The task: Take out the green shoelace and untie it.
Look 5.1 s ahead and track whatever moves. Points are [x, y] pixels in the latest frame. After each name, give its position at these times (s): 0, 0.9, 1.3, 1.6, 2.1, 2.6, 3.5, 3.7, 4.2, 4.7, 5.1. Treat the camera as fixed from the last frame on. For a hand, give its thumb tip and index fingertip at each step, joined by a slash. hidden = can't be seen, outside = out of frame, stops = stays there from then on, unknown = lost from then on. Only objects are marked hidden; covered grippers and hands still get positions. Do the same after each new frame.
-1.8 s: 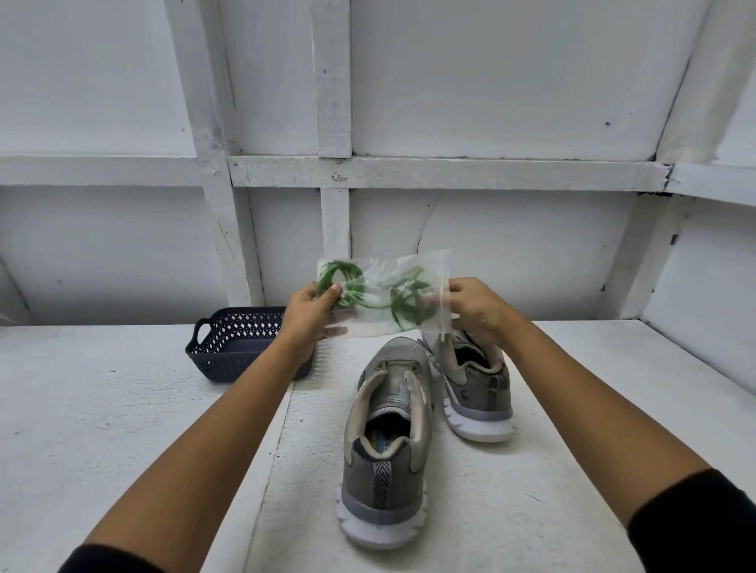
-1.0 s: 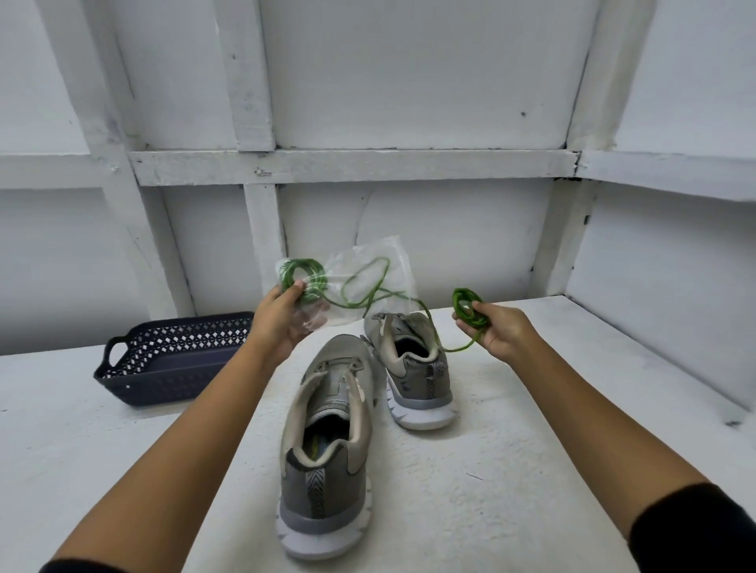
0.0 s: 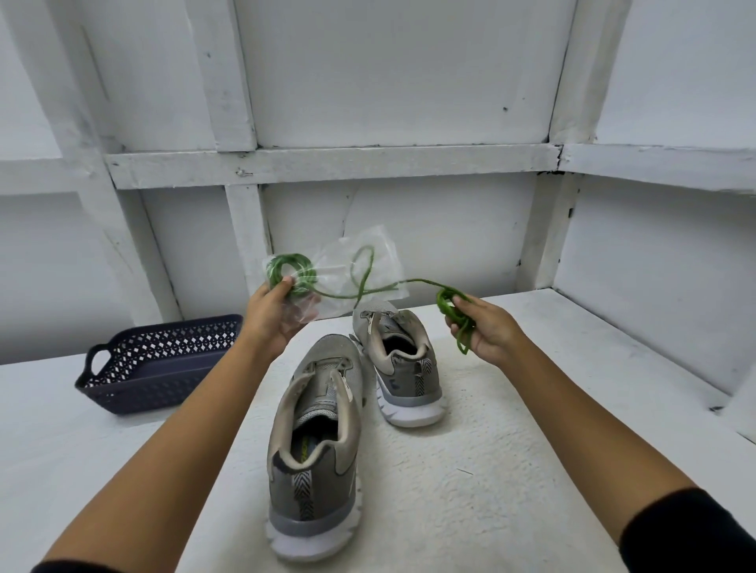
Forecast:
clear plastic bag: [338, 275] [376, 284] [345, 277] [347, 273] [373, 281] [352, 282] [310, 293] [304, 294] [297, 299] [267, 296] [271, 303]
green shoelace: [455, 310] [444, 317] [452, 312] [470, 361] [474, 370] [479, 363] stops
green shoelace: [291, 274] [328, 276] [297, 278] [298, 277] [324, 280] [303, 278] [297, 281] [302, 285] [290, 293] [310, 294] [303, 313]
left hand: [293, 279]/[298, 277] [327, 284]/[334, 287] [300, 284]/[304, 281] [301, 284]/[306, 282] [327, 287]/[331, 290] [305, 282]/[310, 284] [286, 292]/[300, 291] [293, 294]/[291, 298] [260, 288]/[278, 298] [212, 287]/[234, 286] [223, 284]/[245, 282]
right hand: [451, 300]/[443, 298] [434, 280]/[423, 293] [452, 308]/[447, 304] [464, 351]/[468, 357] [467, 344]/[489, 340] [417, 277]/[406, 273] [312, 282]/[314, 299] [313, 301]/[310, 302] [313, 299]/[310, 302] [314, 285]/[315, 288] [299, 320]/[302, 313]

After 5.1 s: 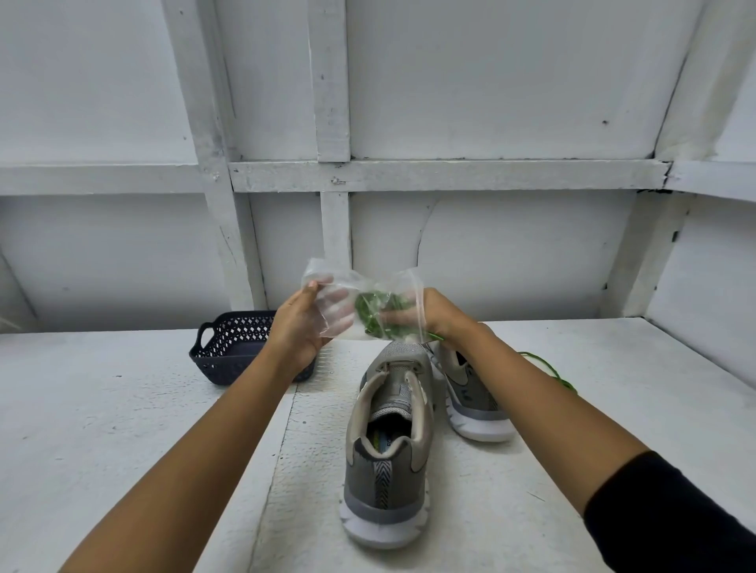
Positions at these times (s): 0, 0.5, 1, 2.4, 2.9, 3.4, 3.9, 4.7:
clear plastic bag: [364, 301] [288, 290] [255, 288] [244, 322] [250, 341] [220, 341] stops
green shoelace: [383, 314] [394, 299] [317, 397] [314, 411] [314, 411] [314, 411] [317, 412] [366, 280]
left hand: [317, 281]/[335, 281] [242, 279]/[252, 278] [213, 280]/[222, 281] [218, 315]/[216, 303] [229, 335]/[233, 331] [293, 346]/[289, 351] [313, 401]/[305, 400] [347, 265]/[353, 272]
right hand: [379, 321]/[381, 314] [396, 298]/[385, 293] [313, 390]/[304, 398] [304, 314]/[305, 314] [290, 332]/[304, 337] [322, 372]/[329, 369] [325, 394]/[334, 389] [388, 270]/[379, 277]

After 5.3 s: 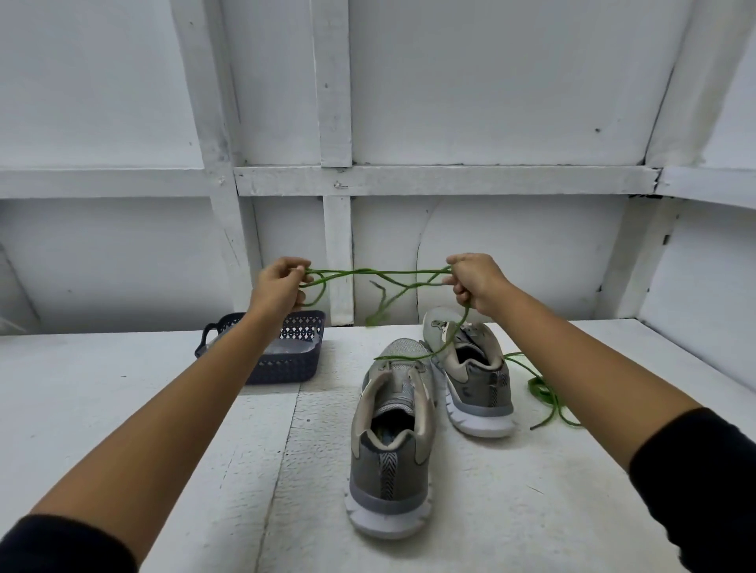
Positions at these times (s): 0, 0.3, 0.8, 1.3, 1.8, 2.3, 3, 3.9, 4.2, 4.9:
green shoelace: [380, 278] [368, 278] [352, 258] [392, 256] [372, 316] [347, 305] [388, 275] [432, 250] [424, 306] [395, 295]
left hand: [299, 269]/[311, 264] [295, 252]/[308, 244] [330, 196]/[327, 189] [346, 284]/[357, 296] [294, 260]/[310, 269] [321, 205]/[346, 213] [331, 239]/[332, 242] [324, 305]/[326, 322] [309, 299]/[310, 316] [392, 276]/[400, 281]
right hand: [462, 273]/[444, 259] [455, 280]/[440, 281] [374, 252]/[365, 272] [437, 222]/[431, 234] [452, 244]/[445, 243] [351, 280]/[348, 299] [399, 221]/[396, 242] [466, 200]/[447, 209] [428, 260]/[427, 267] [424, 261]/[398, 276]

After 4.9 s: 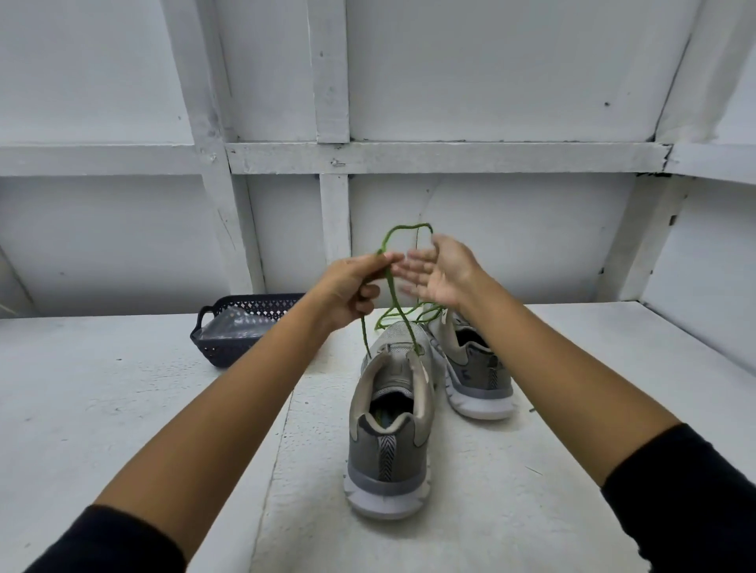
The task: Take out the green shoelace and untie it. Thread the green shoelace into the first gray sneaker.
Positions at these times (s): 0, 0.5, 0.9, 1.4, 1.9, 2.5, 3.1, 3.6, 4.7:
green shoelace: [396, 278] [393, 284] [397, 283] [401, 308] [390, 317] [383, 327] stops
left hand: [392, 258]/[400, 264] [381, 236]/[387, 240] [383, 255]/[396, 290] [366, 300]/[370, 311] [351, 330]/[362, 340] [354, 351]/[354, 350] [350, 349]/[351, 348] [353, 352]/[354, 355] [359, 356]/[362, 356]
right hand: [426, 243]/[399, 258] [397, 302]/[391, 311] [402, 298]/[397, 304] [425, 309]/[418, 312] [412, 321]/[407, 320] [409, 342]/[408, 340] stops

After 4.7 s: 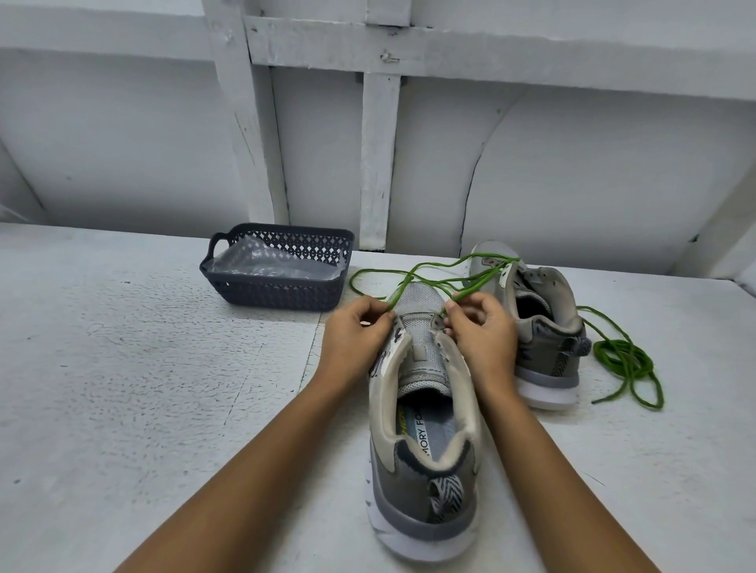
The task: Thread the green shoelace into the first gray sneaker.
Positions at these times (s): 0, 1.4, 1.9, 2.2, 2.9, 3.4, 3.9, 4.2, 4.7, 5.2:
green shoelace: [425, 278] [416, 282] [401, 284] [406, 280] [417, 277] [396, 291] [400, 292] [388, 283] [409, 277] [409, 279]
left hand: [392, 311]/[395, 312] [393, 312]/[390, 331] [384, 319]/[395, 328] [387, 320]/[391, 330] [388, 321]/[387, 337] [413, 332]/[400, 314] [412, 310]/[401, 285] [401, 295]/[406, 299] [388, 297]/[403, 307] [399, 295]/[415, 299]
right hand: [450, 301]/[451, 304] [437, 321]/[443, 317] [440, 331]/[437, 322] [425, 304]/[422, 309] [413, 315]/[417, 321] [410, 270]/[410, 278] [402, 279]/[402, 280] [408, 275]/[405, 273] [418, 304]/[418, 304] [406, 292]/[404, 295]

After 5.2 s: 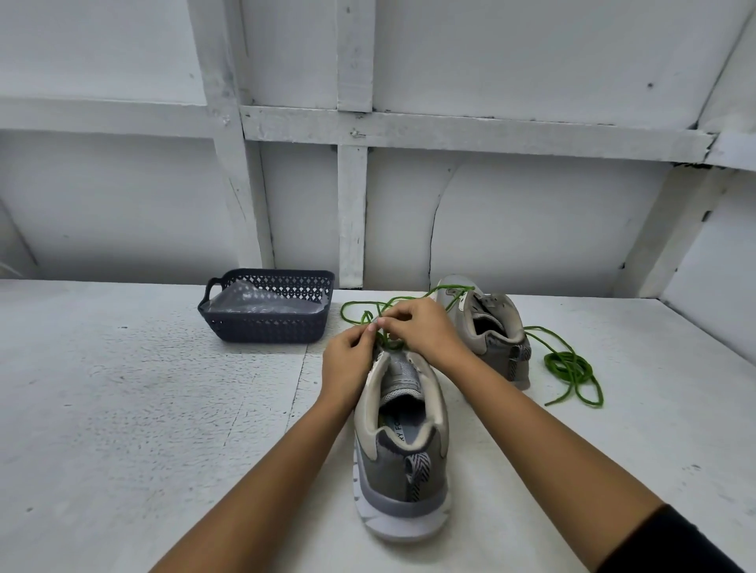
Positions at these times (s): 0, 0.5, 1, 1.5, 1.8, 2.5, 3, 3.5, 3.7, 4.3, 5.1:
green shoelace: [380, 308] [380, 305] [388, 305] [389, 306] [390, 305] [386, 307] [395, 282] [397, 240] [385, 261] [383, 335] [408, 170]
left hand: [372, 322]/[386, 325] [368, 329]/[381, 335] [376, 315]/[377, 312] [377, 316]/[377, 311] [380, 318]/[380, 312] [417, 343]/[388, 326] [413, 350]/[360, 324] [415, 331]/[373, 286] [402, 288]/[403, 274] [401, 311]/[407, 298] [415, 341]/[395, 379]
right hand: [378, 319]/[377, 322] [373, 328]/[375, 333] [379, 327]/[381, 329] [378, 324]/[375, 325] [377, 328]/[374, 329] [379, 317]/[380, 316] [388, 237]/[384, 238] [394, 171]/[388, 170] [372, 202]/[361, 188] [383, 317]/[392, 340] [372, 90]/[362, 105]

